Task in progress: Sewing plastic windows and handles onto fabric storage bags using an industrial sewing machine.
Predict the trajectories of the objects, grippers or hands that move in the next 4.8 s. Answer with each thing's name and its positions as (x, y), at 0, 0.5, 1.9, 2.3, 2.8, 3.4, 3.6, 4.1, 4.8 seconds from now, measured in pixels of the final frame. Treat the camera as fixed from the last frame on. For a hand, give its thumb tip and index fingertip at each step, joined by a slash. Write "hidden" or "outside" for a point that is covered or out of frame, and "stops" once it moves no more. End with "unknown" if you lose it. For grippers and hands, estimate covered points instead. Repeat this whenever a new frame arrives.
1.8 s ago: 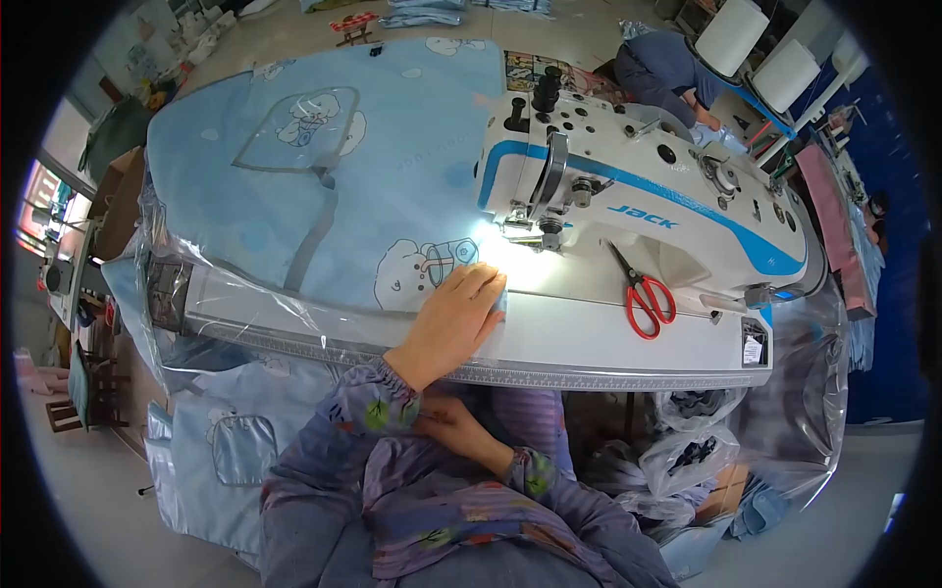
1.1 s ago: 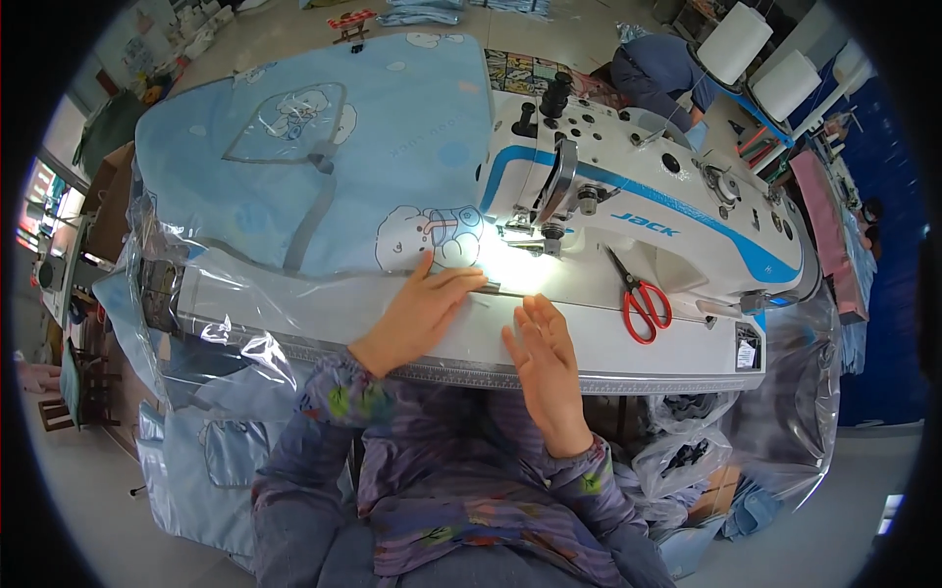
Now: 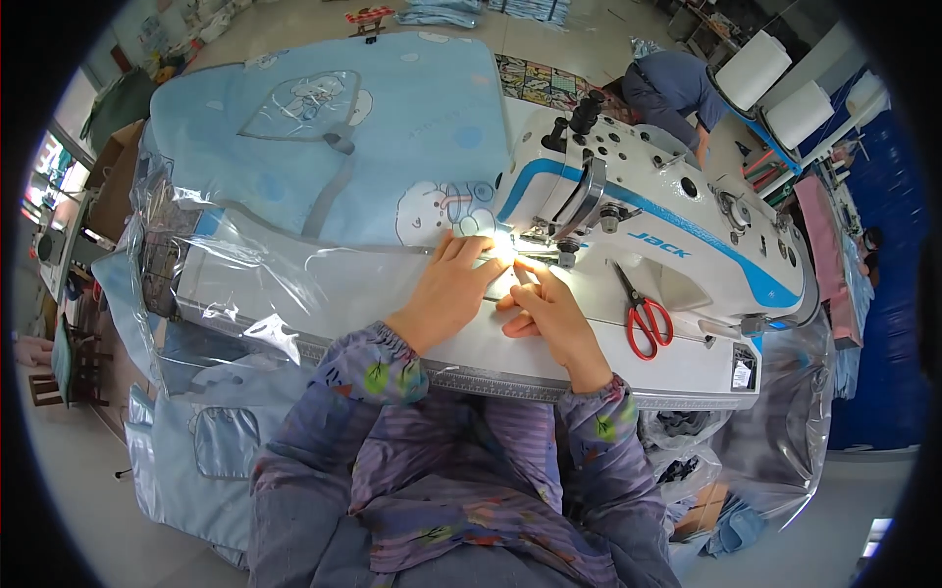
blue fabric bag with clear window and gray trim: (336, 169) (330, 170) (282, 248) (266, 246) (269, 258) (263, 271) (267, 271) (228, 364) (252, 379)
left hand: (481, 281)/(505, 262) (491, 271)/(494, 267) (181, 413)/(170, 429) (171, 453)/(167, 450) (171, 503)/(159, 490) (179, 496)/(183, 480) (182, 488)/(187, 472) (187, 465)/(192, 445) (417, 465)/(436, 455)
right hand: (515, 288)/(514, 266) (399, 409)/(397, 393) (451, 454)/(446, 452) (441, 451)/(439, 455) (440, 481)/(441, 475) (439, 502)/(457, 508) (441, 503)/(455, 507) (444, 497)/(454, 495) (449, 419)/(438, 420)

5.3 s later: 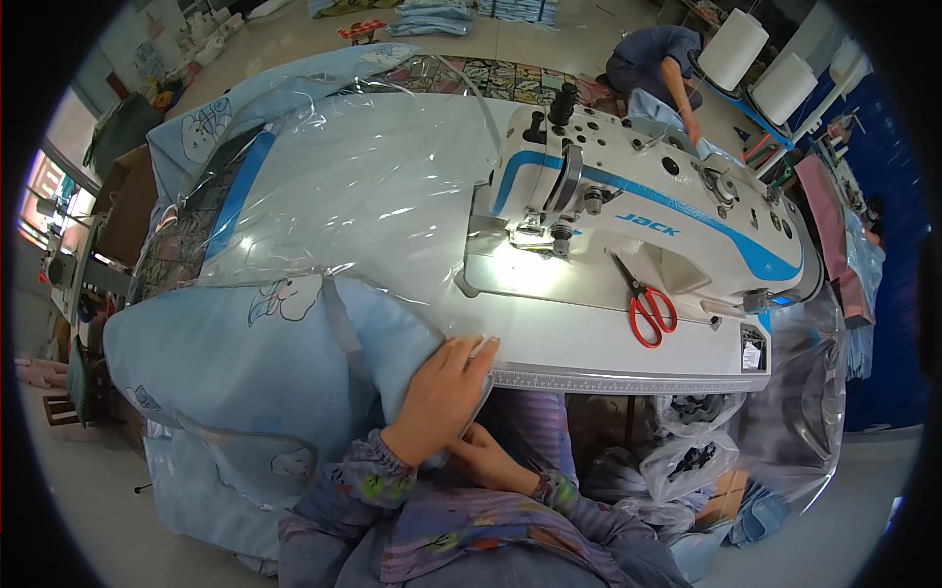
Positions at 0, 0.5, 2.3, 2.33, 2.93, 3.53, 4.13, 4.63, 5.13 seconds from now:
blue fabric bag with clear window and gray trim: (280, 367) (292, 348) (312, 312) (312, 311) (298, 309) (293, 289) (283, 284) (282, 281) (321, 306)
red-handled scissors: (645, 303) (645, 303) (645, 303) (645, 303) (645, 303) (645, 303) (498, 301) (497, 275) (659, 313)
left hand: (480, 376)/(496, 346) (485, 343)/(499, 316) (504, 253)/(501, 227) (505, 255)/(502, 229) (497, 271)/(487, 225) (490, 219)/(498, 197) (478, 230)/(485, 210) (480, 235)/(486, 206) (187, 313)/(147, 341)
right hand: (440, 439)/(428, 435) (443, 433)/(430, 428) (573, 243)/(573, 243) (574, 243)/(573, 245) (803, 209)/(802, 214) (683, 326)/(688, 311) (512, 286)/(491, 304) (497, 266)/(480, 272) (522, 349)/(523, 302)

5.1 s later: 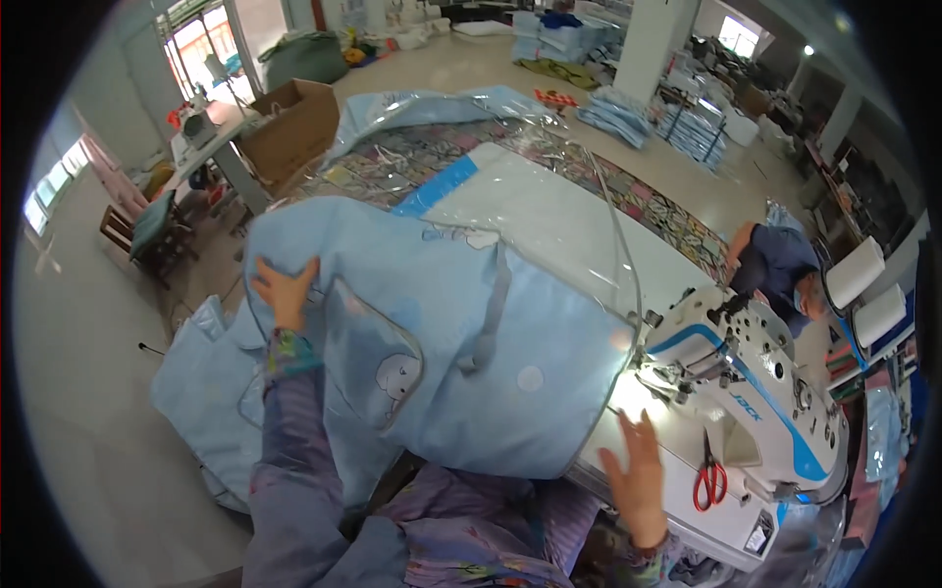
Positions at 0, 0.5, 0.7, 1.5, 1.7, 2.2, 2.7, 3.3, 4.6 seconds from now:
blue fabric bag with clear window and gray trim: (434, 331) (395, 309) (387, 281) (502, 146) (502, 146) hidden hidden hidden hidden
blue fabric panel with pocket: (221, 397) (221, 397) (221, 397) (221, 397) (221, 397) (295, 391) (310, 278) (514, 338) (398, 332)
left hand: (313, 261)/(256, 256) (239, 272)/(234, 270) (231, 123)/(238, 116) (296, 318)/(297, 311) (360, 405)/(347, 392) (362, 399)/(352, 390) (413, 257)/(426, 247) (579, 345)/(595, 324) (463, 257)/(470, 239)
right hand: (603, 455)/(623, 419) (525, 449)/(539, 411) (454, 446)/(462, 401) (566, 280)/(589, 253) (492, 358)/(494, 317) (483, 363)/(481, 338) (407, 446)/(406, 425) (507, 505)/(508, 491) outside

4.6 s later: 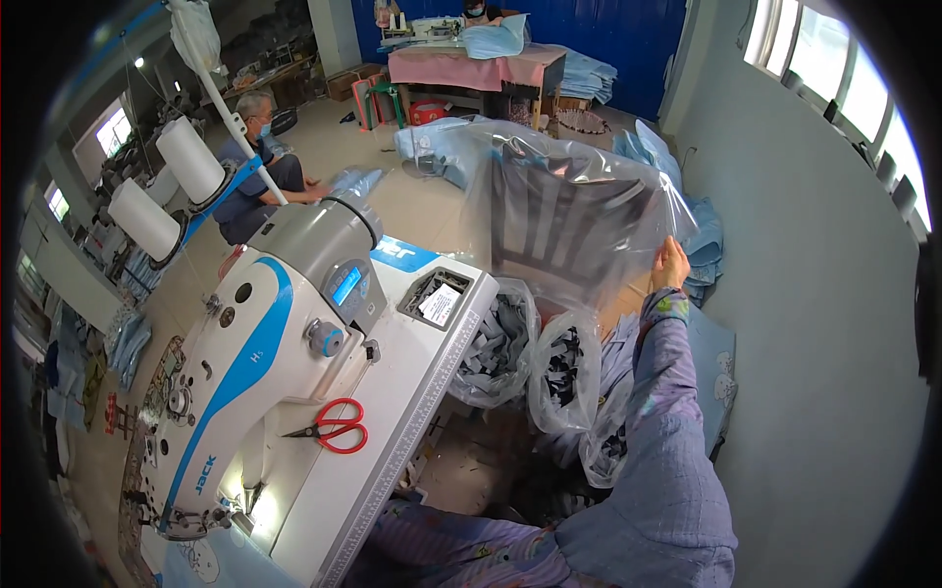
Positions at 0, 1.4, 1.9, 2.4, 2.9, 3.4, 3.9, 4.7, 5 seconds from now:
blue fabric panel with pocket: (221, 566) (221, 566) (221, 566) (221, 566) (221, 566) outside outside outside outside
clear plastic sheet: (574, 213) (734, 332) hidden hidden hidden outside outside outside outside
left hand: outside (469, 558)/(431, 493) outside unknown

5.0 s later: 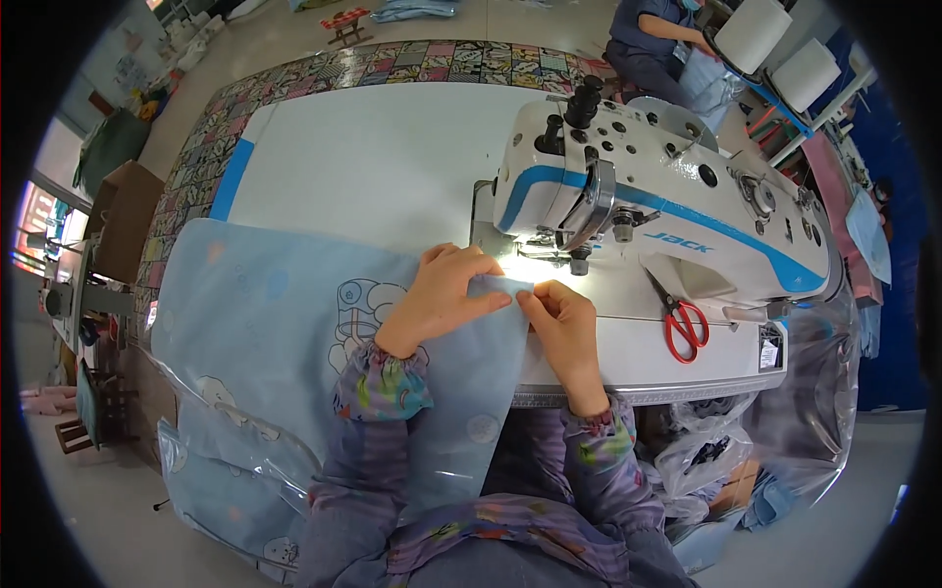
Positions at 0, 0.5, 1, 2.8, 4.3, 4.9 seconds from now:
red-handled scissors: (680, 320) (680, 320) (680, 320) (680, 320) (587, 366) (424, 244)
blue fabric panel with pocket: (324, 360) (325, 348) (325, 344) (334, 336) (318, 294) (318, 294)
clear plastic sheet: (316, 367) (310, 364) (310, 360) (319, 347) (304, 311) (304, 311)
left hand: (506, 299)/(491, 282) (505, 255)/(495, 256) (501, 248)/(495, 250) (513, 329)/(509, 285) (435, 214)/(430, 216) (425, 238)/(421, 232)
right hand: (521, 297)/(521, 301) (514, 293)/(523, 263) (515, 289)/(517, 257) (481, 462)/(480, 415) (587, 385)/(572, 346) (426, 213)/(410, 242)

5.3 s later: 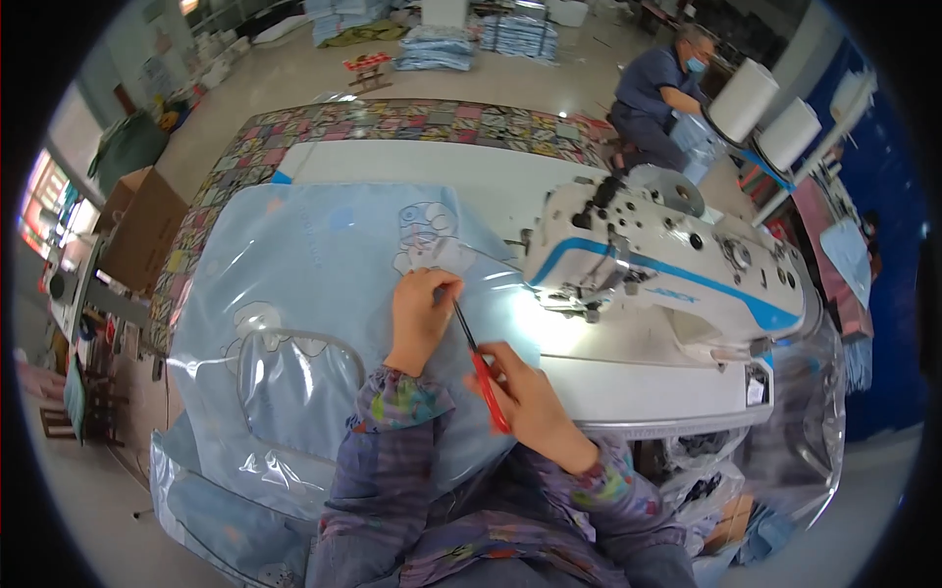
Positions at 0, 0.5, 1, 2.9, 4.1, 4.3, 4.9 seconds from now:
red-handled scissors: (483, 375) (657, 343) stops
gray handle strap: hidden hidden hidden (415, 326) (439, 341) (444, 339) (446, 334)
left hand: (455, 287)/(453, 282) (429, 246)/(412, 215) (521, 430)/(533, 400) (464, 324)/(470, 326) (501, 411)/(518, 380) (497, 410)/(516, 379) (513, 410)/(525, 369)
right hand: (483, 366)/(485, 353) (600, 443)/(605, 430) (696, 413)/(705, 405) (481, 367)/(482, 357) (546, 393)/(544, 387) (508, 461)/(505, 453) (503, 489)/(498, 455)

